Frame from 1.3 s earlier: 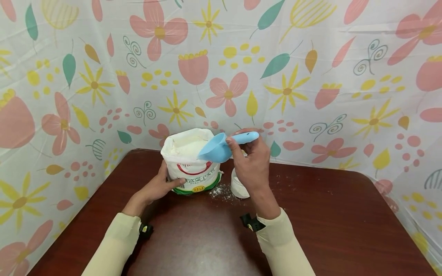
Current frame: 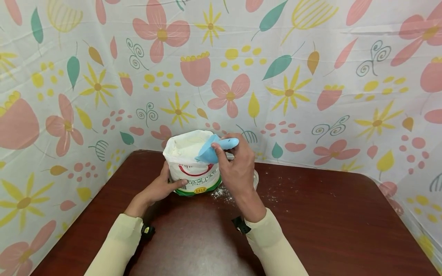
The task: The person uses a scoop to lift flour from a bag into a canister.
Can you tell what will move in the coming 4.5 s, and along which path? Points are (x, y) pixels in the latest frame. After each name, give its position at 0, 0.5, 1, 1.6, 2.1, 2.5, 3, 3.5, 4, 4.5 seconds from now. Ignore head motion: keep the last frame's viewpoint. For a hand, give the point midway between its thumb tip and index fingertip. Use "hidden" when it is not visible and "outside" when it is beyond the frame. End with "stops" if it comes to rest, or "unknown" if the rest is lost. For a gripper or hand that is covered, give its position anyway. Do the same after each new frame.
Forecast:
light blue plastic scoop: (211, 149) (210, 149) (209, 149) (208, 147) (206, 147) (206, 147) (203, 147) (202, 148) (203, 147) (206, 145)
right hand: (224, 141) (223, 142) (222, 143) (221, 143) (220, 143) (219, 144) (216, 144) (216, 147) (219, 145) (225, 141)

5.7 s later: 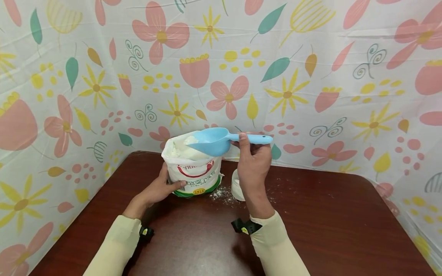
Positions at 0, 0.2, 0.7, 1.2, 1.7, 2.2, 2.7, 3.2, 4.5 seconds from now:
light blue plastic scoop: (220, 141) (225, 140) (235, 137) (246, 136) (259, 139) (276, 143) (286, 148) (288, 153) (286, 158)
right hand: (250, 134) (256, 132) (269, 130) (284, 130) (296, 133) (318, 136) (328, 142) (327, 146) (317, 148)

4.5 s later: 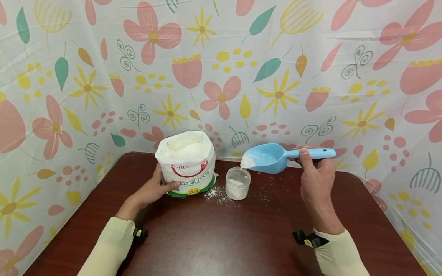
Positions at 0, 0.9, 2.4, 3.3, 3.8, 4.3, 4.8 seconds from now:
light blue plastic scoop: (278, 157) (270, 161) (259, 167) (253, 169) stops
right hand: (307, 147) (299, 151) (277, 159) (265, 170) (262, 173) stops

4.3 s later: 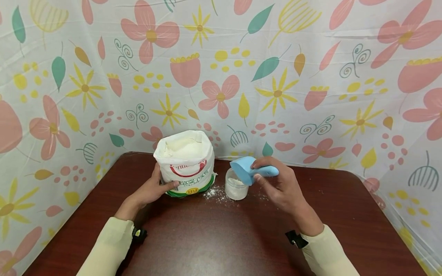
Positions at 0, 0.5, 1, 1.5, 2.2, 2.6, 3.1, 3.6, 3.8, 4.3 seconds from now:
light blue plastic scoop: (249, 170) (249, 170) (249, 170) (252, 168) (255, 163) (250, 161) (244, 158) (239, 153) (236, 150) (228, 147)
right hand: (261, 172) (261, 172) (261, 172) (266, 167) (277, 156) (272, 152) (270, 149) (267, 143) (264, 142) (255, 138)

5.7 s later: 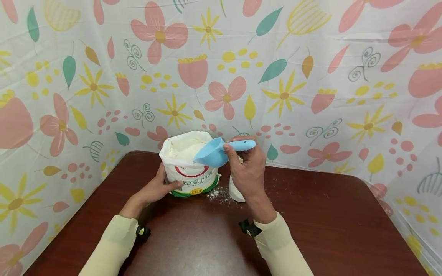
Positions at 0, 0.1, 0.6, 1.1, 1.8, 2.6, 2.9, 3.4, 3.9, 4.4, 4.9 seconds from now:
light blue plastic scoop: (219, 152) (218, 152) (217, 152) (214, 152) (210, 151) (206, 150) (203, 149) (201, 148) stops
right hand: (236, 143) (235, 144) (232, 142) (228, 141) (224, 142) (219, 142) (217, 143) (212, 143) stops

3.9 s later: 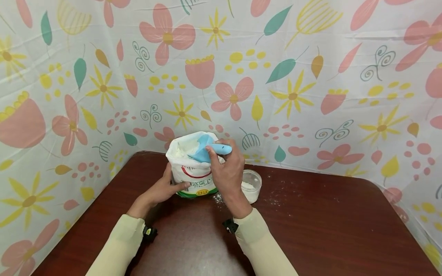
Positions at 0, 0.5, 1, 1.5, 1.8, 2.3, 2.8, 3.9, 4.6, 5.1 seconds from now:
light blue plastic scoop: (207, 149) (205, 149) (205, 149) (205, 149) (207, 148) (209, 147) (216, 145) (247, 136) (269, 136) (281, 140)
right hand: (218, 146) (216, 147) (218, 147) (219, 147) (223, 146) (227, 144) (238, 140) (282, 129) (308, 129) (326, 132)

